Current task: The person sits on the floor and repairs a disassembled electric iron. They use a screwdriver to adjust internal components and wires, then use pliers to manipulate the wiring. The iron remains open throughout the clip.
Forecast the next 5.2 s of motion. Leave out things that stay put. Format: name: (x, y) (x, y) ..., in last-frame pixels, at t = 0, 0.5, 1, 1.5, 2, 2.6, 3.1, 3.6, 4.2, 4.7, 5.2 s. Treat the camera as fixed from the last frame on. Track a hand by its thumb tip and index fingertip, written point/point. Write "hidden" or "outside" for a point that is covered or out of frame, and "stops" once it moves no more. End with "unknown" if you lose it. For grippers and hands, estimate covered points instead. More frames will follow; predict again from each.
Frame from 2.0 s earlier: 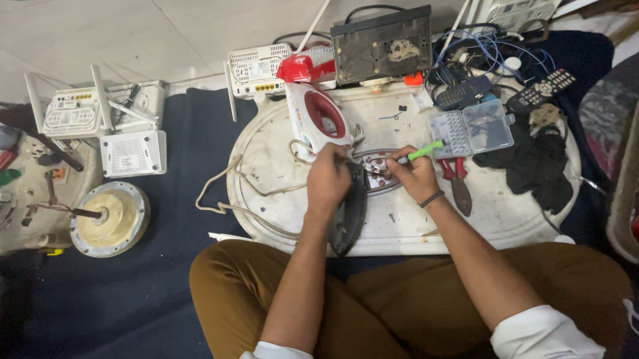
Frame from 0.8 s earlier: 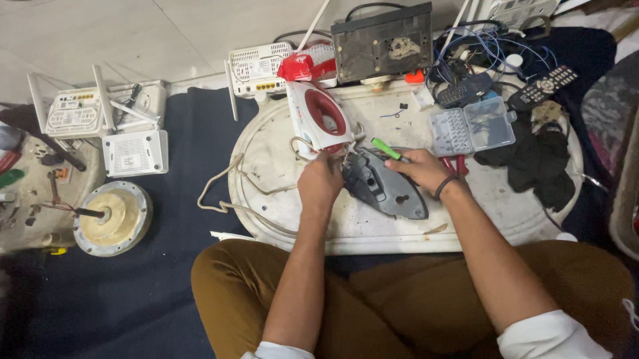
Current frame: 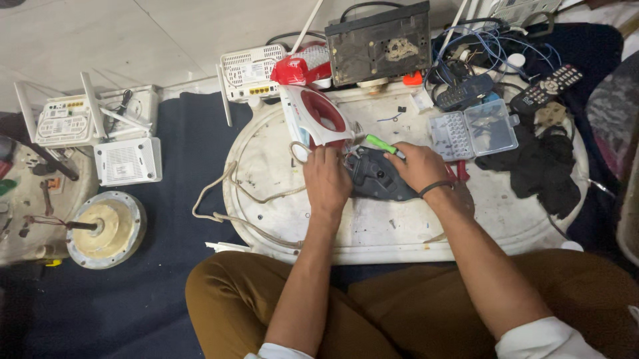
green-handled screwdriver: (388, 149) (390, 151) (398, 146) (380, 158) (367, 154) (364, 153) (363, 154) (362, 161) (372, 165) (377, 170) (378, 163)
dark gray iron inner cover: (384, 176) (388, 176) (388, 177) (399, 181) stops
red-handled pliers: (460, 177) (460, 177) (460, 177) (460, 177) (438, 141) (431, 143) (426, 143) (407, 142) (402, 150) (413, 163) (417, 165)
clear plastic screwdriver bit case: (471, 132) (471, 132) (471, 132) (471, 132) (474, 121) (475, 117) (471, 123) stops
left hand: (340, 160)/(339, 154) (359, 168)/(338, 161) (357, 160)/(342, 166) (382, 163)/(378, 161) (369, 157)/(370, 159) (366, 155)/(367, 158) (365, 155)/(368, 158) (356, 150)/(369, 157) (366, 161)/(378, 166) (371, 162)/(387, 167) (373, 158)/(382, 170)
right hand: (386, 156)/(394, 149) (389, 157)/(393, 148) (394, 153)/(399, 144) (384, 174)/(384, 162) (434, 156)/(436, 150) (435, 162)/(434, 147) (435, 142)/(440, 98) (426, 128)/(451, 84) (405, 135)/(410, 113) (422, 136)/(445, 103) (437, 129)/(433, 127)

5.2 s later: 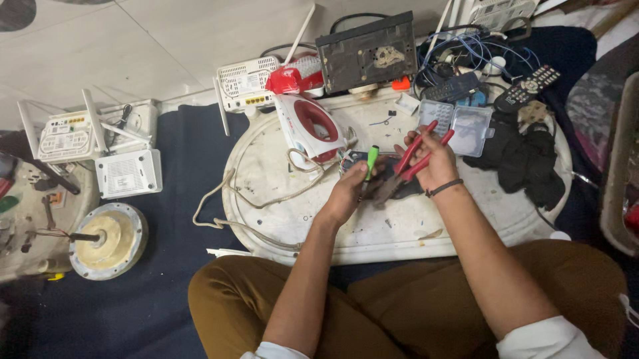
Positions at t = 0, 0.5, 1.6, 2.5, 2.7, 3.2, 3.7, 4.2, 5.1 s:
green-handled screwdriver: (369, 168) (362, 164) (357, 161) (344, 149) (346, 151) (342, 147) (326, 136) (319, 132) (335, 120)
red-handled pliers: (406, 168) (393, 164) (388, 167) (392, 160) (392, 160) (398, 156) (400, 157) (400, 157) (226, 239)
left hand: (364, 162)/(373, 174) (356, 165)/(366, 172) (350, 161)/(358, 170) (339, 153)/(350, 156) (341, 156)/(352, 161) (339, 150)/(350, 156) (325, 144)/(331, 141) (319, 140)/(326, 138) (334, 129)/(339, 130)
right hand: (425, 133)/(421, 131) (407, 141)/(426, 118) (407, 139)/(416, 130) (425, 135)/(435, 130) (424, 135)/(434, 130) (429, 136)/(445, 134) (434, 138)/(453, 138) (436, 138)/(450, 138) (397, 147)/(380, 135)

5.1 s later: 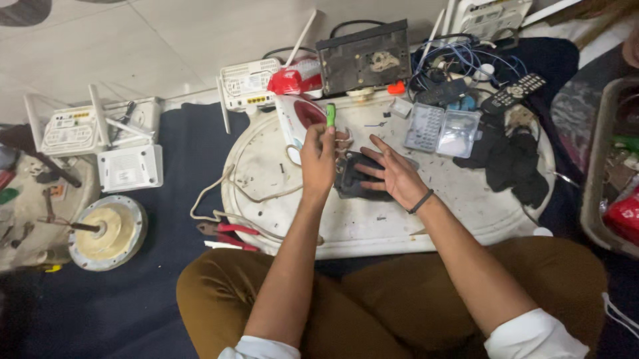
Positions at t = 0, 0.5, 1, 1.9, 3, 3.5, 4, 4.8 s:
green-handled screwdriver: (330, 121) (344, 142) (350, 141) (447, 101) (540, 91) (550, 89) (548, 92) (591, 90)
black remote with white buttons: (513, 93) (513, 93) (513, 93) (513, 93) (549, 60) (556, 62) (559, 62) (585, 73)
left hand: (330, 129)/(334, 131) (347, 149)/(348, 148) (355, 147)/(353, 148) (424, 135)/(421, 121) (518, 100)/(508, 73) (522, 91)/(509, 75) (528, 91)/(510, 78) (532, 109)/(536, 94)
right hand: (389, 149)/(373, 138) (387, 154)/(373, 146) (372, 167)/(369, 144) (443, 124)/(446, 108) (513, 101)/(530, 93) (521, 97)/(537, 92) (522, 98)/(534, 96) (573, 84)/(561, 95)

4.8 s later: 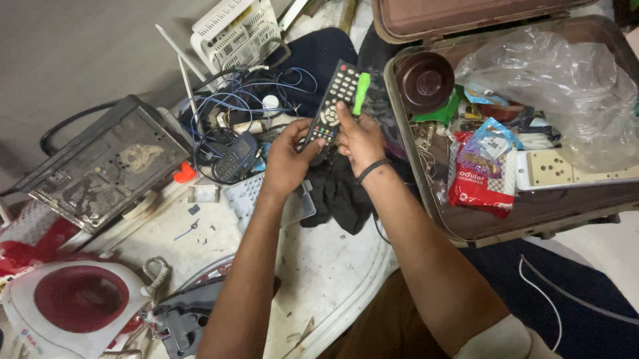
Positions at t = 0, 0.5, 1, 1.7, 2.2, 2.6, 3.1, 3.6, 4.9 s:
green-handled screwdriver: (359, 101) (347, 121) (357, 107) (355, 109) (348, 113) (324, 137) (290, 165) (255, 200) (237, 234)
dark gray iron inner cover: (195, 318) (195, 318) (195, 318) (195, 318) (195, 318) (195, 318) (195, 318) (195, 318) (225, 276)
black remote with white buttons: (332, 106) (313, 109) (264, 155) stops
small beige perforated plate: hidden (340, 139) (341, 133) (338, 134) (329, 134) (309, 156) (302, 164) (294, 172) (294, 172)
left hand: (321, 145)/(316, 126) (305, 129)/(296, 116) (330, 127)/(322, 118) (326, 134)/(321, 121) (321, 139)/(312, 128) (301, 163)/(292, 146) (252, 211)/(247, 194) (217, 253)/(214, 238) (204, 323)/(180, 290)
right hand: (340, 104)/(339, 115) (333, 142)/(339, 130) (336, 124)/(341, 124) (335, 128)/(336, 123) (331, 132)/(331, 125) (317, 156)/(327, 158) (283, 185)/(286, 173) (250, 222)/(252, 211) (233, 263)/(241, 237)

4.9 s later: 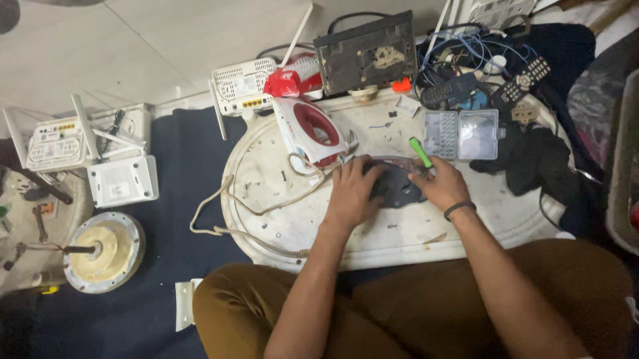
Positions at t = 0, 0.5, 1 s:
green-handled screwdriver: (423, 157) (398, 170) (409, 163)
left hand: (378, 203)/(383, 167) (386, 217)/(373, 165) (389, 212)/(366, 166)
right hand: (409, 176)/(421, 162) (391, 207)/(401, 167) (410, 204)/(415, 159)

